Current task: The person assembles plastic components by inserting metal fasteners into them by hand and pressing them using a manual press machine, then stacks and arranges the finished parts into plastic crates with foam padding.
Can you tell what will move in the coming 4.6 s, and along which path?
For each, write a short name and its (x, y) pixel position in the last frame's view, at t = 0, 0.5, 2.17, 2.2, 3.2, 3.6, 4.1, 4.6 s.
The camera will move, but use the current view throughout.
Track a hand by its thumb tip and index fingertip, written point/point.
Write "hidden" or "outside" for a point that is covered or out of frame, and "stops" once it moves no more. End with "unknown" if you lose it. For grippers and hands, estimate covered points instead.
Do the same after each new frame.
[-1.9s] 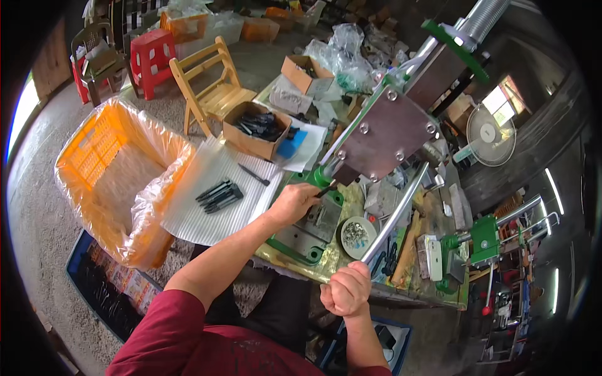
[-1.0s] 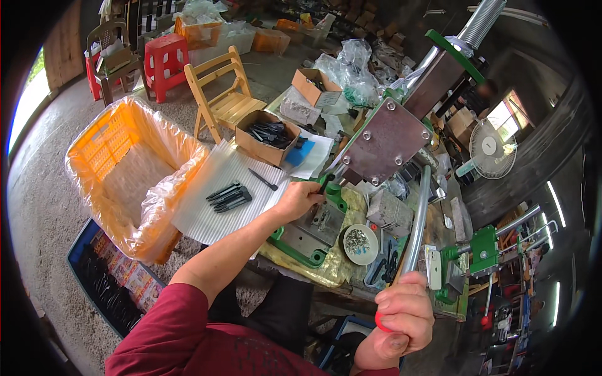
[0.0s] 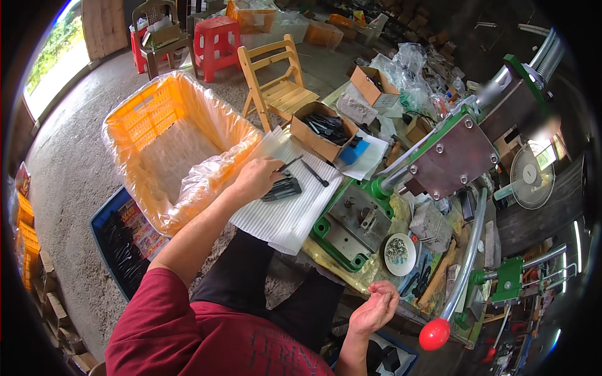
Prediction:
slim black plastic part: (288, 164) (279, 176) hidden hidden hidden hidden hidden hidden
slim black plastic part: (315, 173) (315, 173) (338, 262) (338, 262) (326, 265) (326, 266) (326, 268) (340, 270)
small metal fastener: hidden hidden hidden hidden hidden (398, 258) (399, 270) (356, 284)
left hand: (283, 173)/(285, 164) (277, 187)/(274, 179) (342, 273)/(344, 273) (342, 274)/(345, 273) (329, 275)/(331, 276) unknown
right hand: (388, 293)/(382, 289) (383, 292)/(375, 288) (339, 280)/(333, 281) (339, 280)/(333, 281) (395, 262)/(398, 263) (397, 264)/(400, 262) (403, 264)/(403, 264) (369, 274)/(365, 277)

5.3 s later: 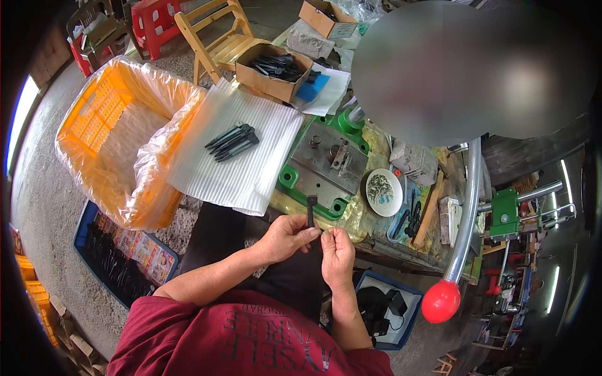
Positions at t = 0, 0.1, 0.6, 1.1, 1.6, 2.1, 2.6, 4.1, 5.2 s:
steel press lever with red knob: (469, 211) (469, 211) (469, 211) (469, 211) (469, 211) (469, 211) (469, 211) (426, 181) (474, 198)
slim black plastic part: (310, 217) (305, 213) (299, 210) (298, 206) (295, 162) (326, 131) (331, 134) (348, 138) (293, 125)
left hand: (318, 233)/(320, 236) (315, 225)/(319, 228) (305, 218)/(311, 216) (305, 214)/(310, 213) (306, 166)/(310, 170) (333, 136)/(333, 136) (335, 138)/(335, 137) (343, 146)/(342, 140) (301, 128)/(306, 133)
right hand: (326, 231)/(325, 237) (328, 231)/(324, 238) (327, 231)/(319, 237) (328, 226)/(320, 230) (335, 232)/(326, 237) (337, 236)/(329, 240) unknown

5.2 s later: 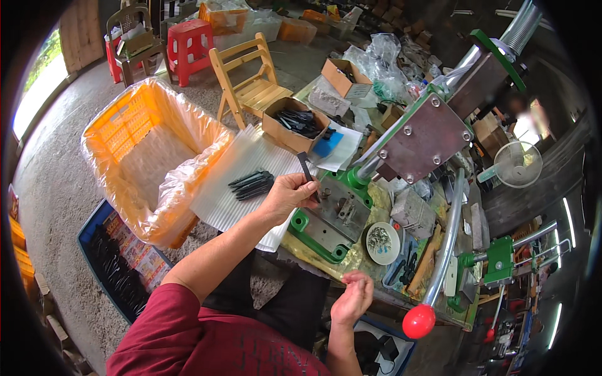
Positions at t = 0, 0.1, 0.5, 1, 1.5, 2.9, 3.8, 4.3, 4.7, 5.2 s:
slim black plastic part: (309, 177) (301, 173) (257, 167) hidden hidden hidden hidden hidden hidden hidden
thin white foam sheet: (155, 162) (155, 162) (155, 162) (155, 162) (155, 162) (155, 162) (159, 161) (161, 159) (155, 129) (227, 52)
left hand: (316, 181)/(319, 185) (306, 180)/(309, 182) (253, 176)/(251, 168) unknown
right hand: (364, 280)/(357, 278) (354, 276)/(348, 275) (361, 264)/(359, 265) (355, 261)/(356, 262) (352, 259)/(353, 261) (360, 258)/(362, 260) (359, 264)/(361, 264) stops

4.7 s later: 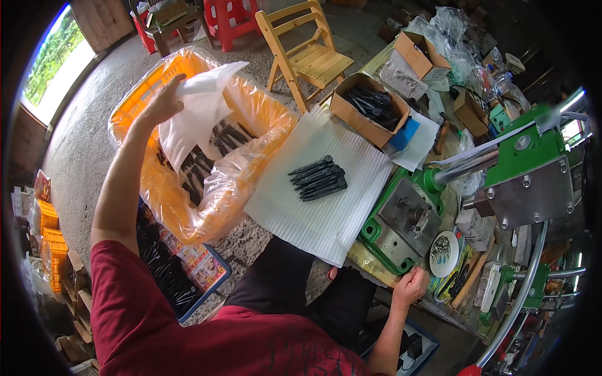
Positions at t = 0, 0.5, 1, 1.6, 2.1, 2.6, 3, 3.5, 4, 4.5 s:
thin white foam sheet: (196, 108) (287, 16) (411, 60) (409, 81) (412, 83) (414, 95) stops
left hand: (181, 98)/(184, 79) (276, 19)/outside (405, 72)/(413, 67) (422, 130)/(422, 118) (419, 144)/(421, 120) (413, 129)/(416, 116) (403, 132)/(409, 120) (324, 150)/(332, 132) (219, 151)/(218, 132) (192, 182)/(192, 166)

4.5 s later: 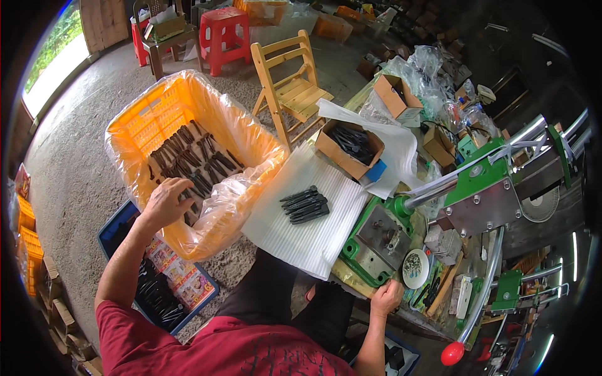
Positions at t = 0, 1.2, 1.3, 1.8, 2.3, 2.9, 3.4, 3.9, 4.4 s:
left hand: (190, 201)/(190, 186) (186, 215)/(185, 210) (187, 214)/(185, 210) (188, 215)/(186, 211) (188, 213)/(188, 209) (230, 169)/(230, 166) (258, 204)/(259, 202) (240, 202)/(255, 186) (236, 204)/(251, 191)

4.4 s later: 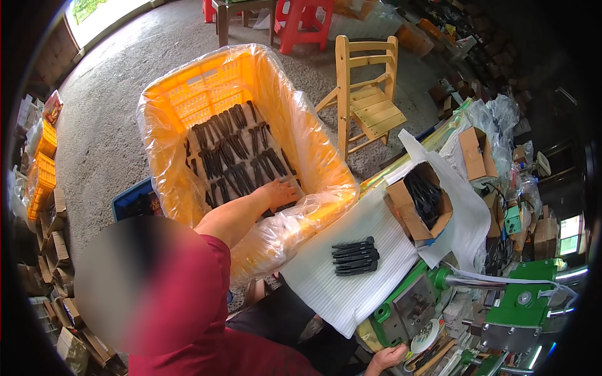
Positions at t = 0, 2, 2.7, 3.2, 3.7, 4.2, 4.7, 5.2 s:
bunch of black plastic parts: (356, 257) (361, 255) (358, 242) (356, 242) (366, 235) (360, 227) (349, 226) (331, 216)
left hand: (273, 208)/(294, 199) (353, 270)/(369, 242) (350, 249)/(359, 230) (357, 246)/(361, 233) (359, 236)/(365, 226) (359, 229)/(370, 216) (359, 228)/(358, 221) (343, 201)/(339, 188)
right hand: (399, 344)/(399, 345) (397, 342)/(397, 342) (369, 319)/(374, 312) (349, 286)/(355, 275) stops

